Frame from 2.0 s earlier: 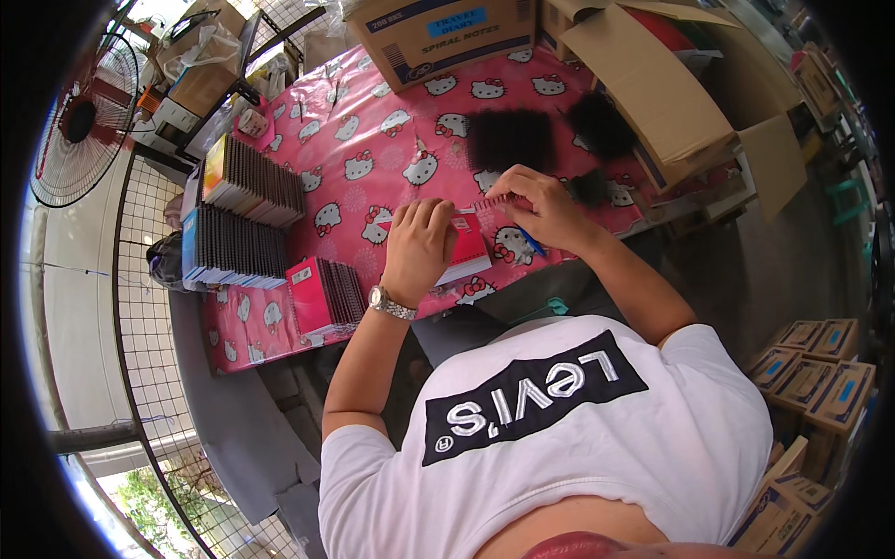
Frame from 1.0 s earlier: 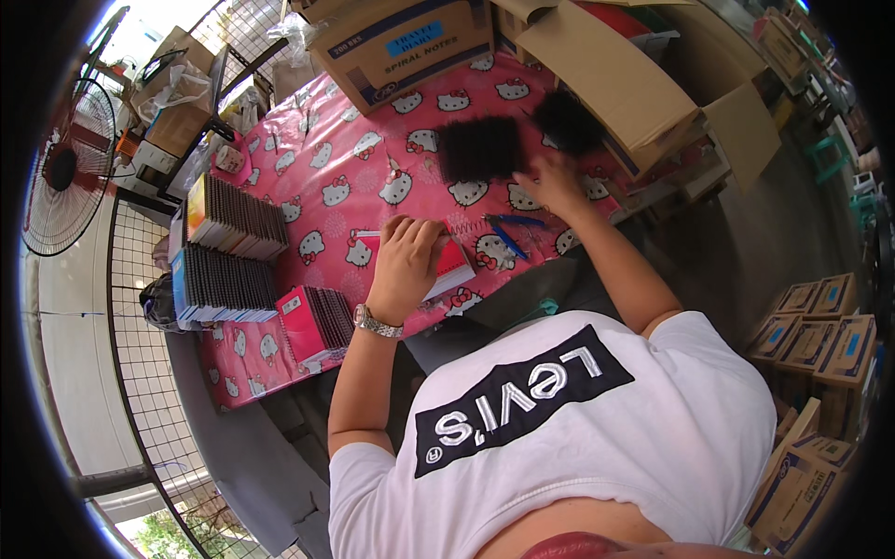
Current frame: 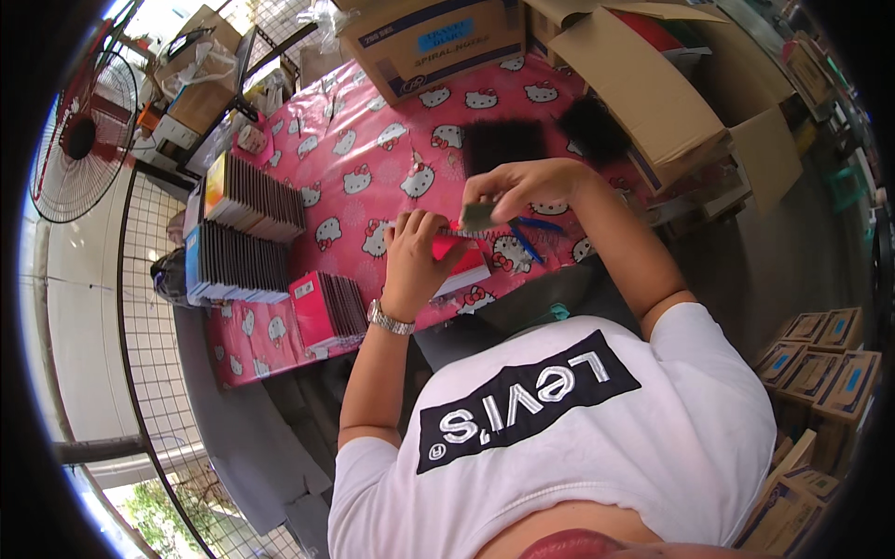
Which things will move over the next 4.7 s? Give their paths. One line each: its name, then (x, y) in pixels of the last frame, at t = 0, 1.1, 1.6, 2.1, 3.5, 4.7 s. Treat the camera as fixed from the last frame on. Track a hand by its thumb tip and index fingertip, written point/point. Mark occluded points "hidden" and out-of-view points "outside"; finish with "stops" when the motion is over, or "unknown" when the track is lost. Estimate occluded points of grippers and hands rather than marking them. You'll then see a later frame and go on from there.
blue-handled pliers: (526, 235) (526, 235) (454, 246) (426, 285) (523, 238) (523, 238)
small dark green pad: (478, 217) (577, 193) stops
pink notebook: (445, 249) (423, 227) (430, 238) (419, 214) (308, 313) (308, 313)
pink notebook: hidden (422, 278) (422, 278) (422, 278) (422, 278) (427, 253)
black spiral coil: (475, 233) (415, 206) (423, 217) (415, 206) hidden hidden
left hand: (461, 247)/(445, 226) (396, 243)/(393, 235) (404, 250)/(397, 238) (398, 253)/(388, 239) (457, 280)/(455, 260) (450, 277)/(453, 254)
right hand: (494, 222)/(465, 220) (536, 227)/(540, 192) (468, 260)/(460, 215) (433, 272)/(417, 268) (531, 122)/(517, 120) (483, 258)/(476, 265)

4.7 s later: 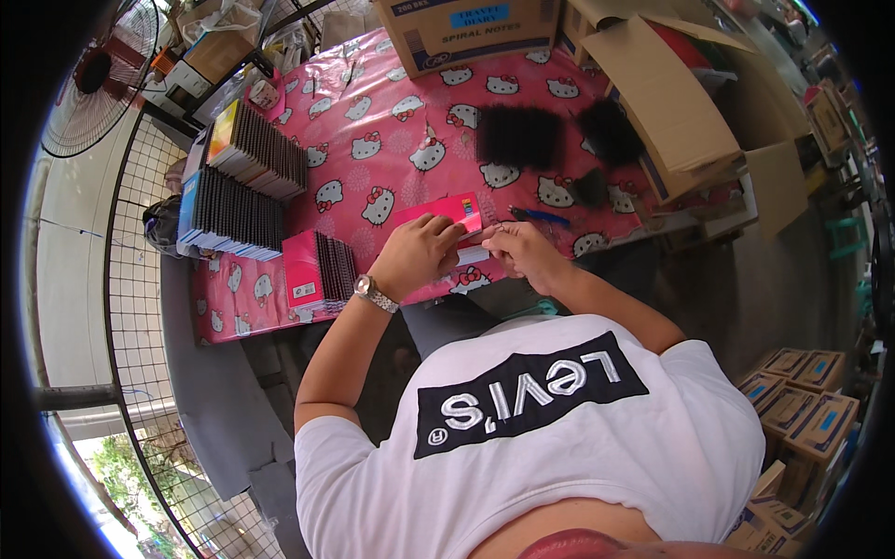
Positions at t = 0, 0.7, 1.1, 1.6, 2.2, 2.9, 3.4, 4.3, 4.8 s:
small dark green pad: (592, 189) (592, 189) (592, 189) (592, 189) (547, 172) (473, 196) (456, 199) (591, 197) (605, 197)
pink notebook: (439, 219) (455, 225) (463, 225) (461, 228) (452, 231) (449, 231) (436, 230) (442, 214) (444, 214)
black spiral coil: (487, 238) (493, 205) (494, 206) (493, 214) (486, 224) (487, 228) (456, 217) (443, 194) (444, 196)
left hand: (452, 252)/(459, 229) (456, 215)/(455, 204) (469, 216)/(466, 209) (475, 227)/(478, 203) (457, 229)/(452, 209) (460, 235)/(448, 212) (423, 223)/(417, 205) (412, 222)/(409, 218) (412, 222)/(409, 213)
right hand: (489, 237)/(481, 244) (503, 210)/(488, 194) (511, 209)/(490, 198) (500, 224)/(491, 192) (543, 191)/(539, 169) (486, 202)/(473, 196) (466, 205)/(452, 196) (578, 209)/(594, 181) (516, 223)/(520, 187)

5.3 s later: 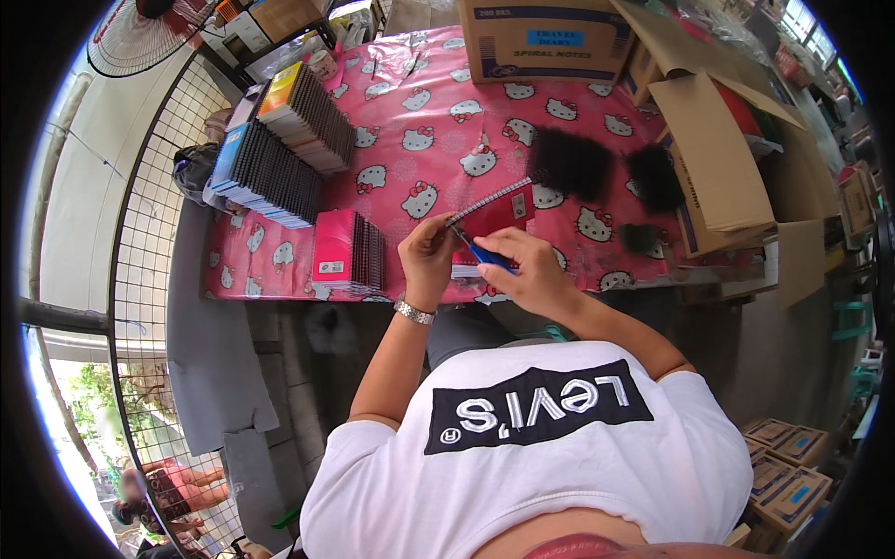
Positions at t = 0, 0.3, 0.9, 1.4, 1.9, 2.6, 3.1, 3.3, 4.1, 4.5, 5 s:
blue-handled pliers: (482, 253) (546, 224) (578, 250) stops
small dark green pad: (639, 238) (639, 238) (639, 238) (639, 238) (639, 238) (639, 238) (639, 238) (639, 238) (639, 238) (639, 238) (619, 233)
pink notebook: (494, 215) (401, 196) (332, 245) stops
pink notebook: (468, 256) (468, 256) (468, 256) (468, 256) (505, 234) (531, 225) (528, 236) (528, 239) (527, 243) (521, 236) (519, 243)
black spiral coil: hidden hidden hidden hidden (619, 168) (567, 214) (533, 216) (531, 219) (524, 223) (518, 220) hidden
left hand: (453, 228)/(454, 213) (365, 227)/(362, 217) (316, 266)/(306, 258) (497, 266)/(511, 248) (490, 263)/(500, 252) (490, 223)/(500, 208) (501, 235)/(507, 219) (502, 236)/(505, 217) (501, 234)/(503, 219) (500, 242)/(504, 224) (492, 242)/(498, 231)
right hand: (484, 277)/(481, 240) (535, 234)/(540, 203) (610, 186)/(626, 176) (616, 177)/(631, 174) (604, 179)/(611, 176) (577, 222)/(562, 209) (541, 229)/(529, 210) (536, 223)/(525, 207) (527, 236)/(517, 214) (527, 230)/(521, 202) (605, 242)/(622, 221)

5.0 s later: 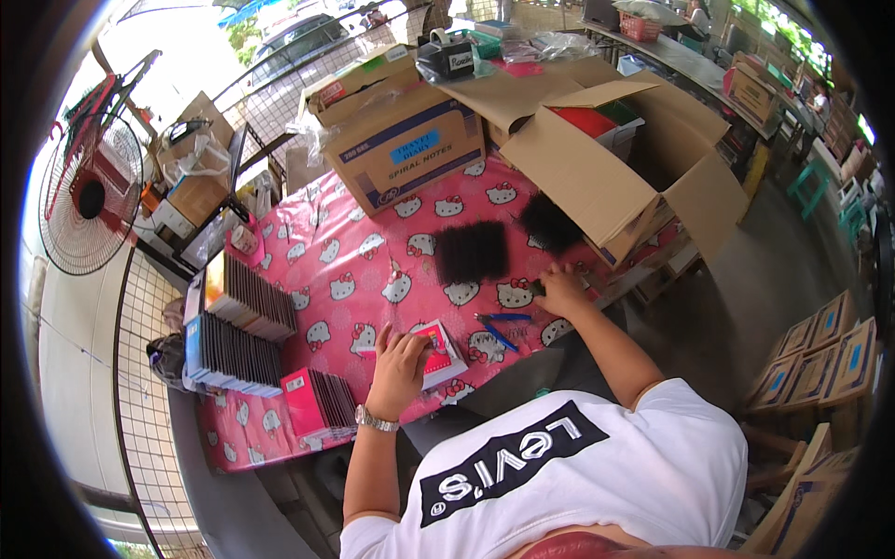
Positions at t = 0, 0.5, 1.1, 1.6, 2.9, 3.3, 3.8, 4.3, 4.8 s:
blue-handled pliers: (495, 327) (495, 327) (495, 327) (495, 327) (411, 366) (412, 374) (499, 331) stops
small dark green pad: (543, 286) (460, 330) (457, 324) (422, 321) (533, 291) stops
pink notebook: (424, 352) (436, 355) (432, 358) (426, 349) (423, 323) (405, 317) (311, 404) (310, 388) (304, 399)
black spiral coil: hidden hidden (458, 349) (429, 334) (414, 313) (399, 311) hidden hidden hidden
left hand: (427, 352)/(428, 341) (446, 356)/(434, 344) (442, 355)/(427, 340) (411, 346)/(402, 333) (394, 348)/(390, 336) (384, 353)/(379, 339) (302, 371)/(297, 361) (306, 390)/(289, 374) (441, 372)/(441, 356)
right hand: (536, 300)/(543, 274) (470, 336)/(443, 337) (462, 336)/(441, 331) (438, 329)/(428, 318) (434, 378)/(412, 341) (421, 374)/(407, 366) (496, 315)/(492, 294) (520, 236)/(532, 224) (511, 229)/(512, 219)

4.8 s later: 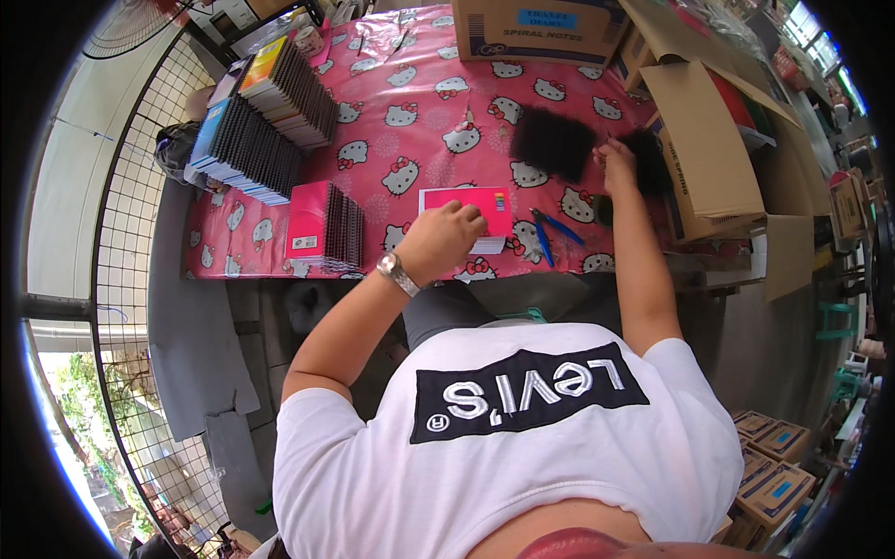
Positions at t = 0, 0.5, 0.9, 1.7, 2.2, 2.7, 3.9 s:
small dark green pad: (603, 210) (603, 210) (603, 210) hidden hidden hidden (574, 187)
pink notebook: (468, 211) (468, 214) (455, 233) (417, 236) (417, 240) (418, 241) (487, 213)
black spiral coil: (600, 145) (558, 186) (530, 199) (518, 189) (516, 191) (521, 187) (488, 216)
left hand: (473, 245)/(481, 228) (470, 232)/(480, 222) (482, 212)/(482, 200) (510, 209)/(506, 195) (502, 209)/(503, 197) (510, 201)/(510, 187) (479, 223)/(472, 203)
right hand: (600, 145)/(604, 136) (566, 193)/(556, 173) (557, 205)/(548, 201) (530, 197)/(517, 183) (527, 199)/(520, 188) (527, 192)/(521, 183) (565, 204)/(559, 176)

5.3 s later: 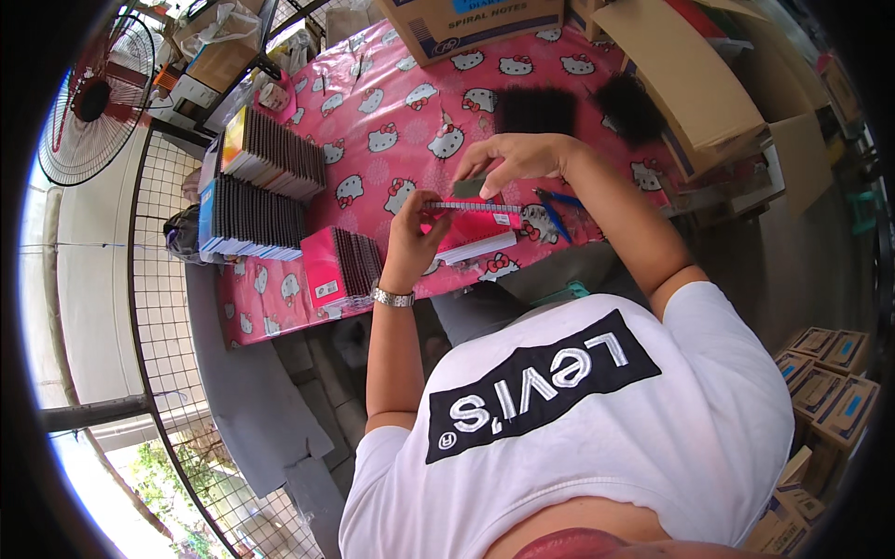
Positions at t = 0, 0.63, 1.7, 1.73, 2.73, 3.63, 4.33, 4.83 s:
blue-handled pliers: (554, 208) (547, 208) (467, 237) (487, 222) (564, 221) (564, 221) hidden hidden
small dark green pad: (470, 187) (613, 164) stops
pink notebook: (470, 224) (459, 201) (414, 208) (386, 207) (320, 270) stops
pink notebook: hidden (460, 226) (460, 226) (460, 226) (460, 226) (466, 211) (482, 214) (491, 216)
black spiral coil: (474, 207) (452, 187) (399, 192) (368, 199) hidden hidden hidden hidden
black spiral coil: hidden hidden hidden hidden hidden (535, 193) (509, 189) (496, 198)
left hand: (448, 217)/(440, 200) (429, 213)/(419, 204) (384, 238)/(376, 228) (364, 246)/(356, 237) (463, 246)/(457, 227) (466, 236)/(475, 222) (478, 206)/(485, 192) (485, 210)/(484, 187)
right hand: (486, 195)/(460, 183) (546, 223)/(549, 190) (477, 249)/(461, 218) (490, 234)/(478, 203) (551, 124)/(568, 114) (545, 187)/(530, 181) (513, 194)/(501, 185) (504, 207)/(496, 181)

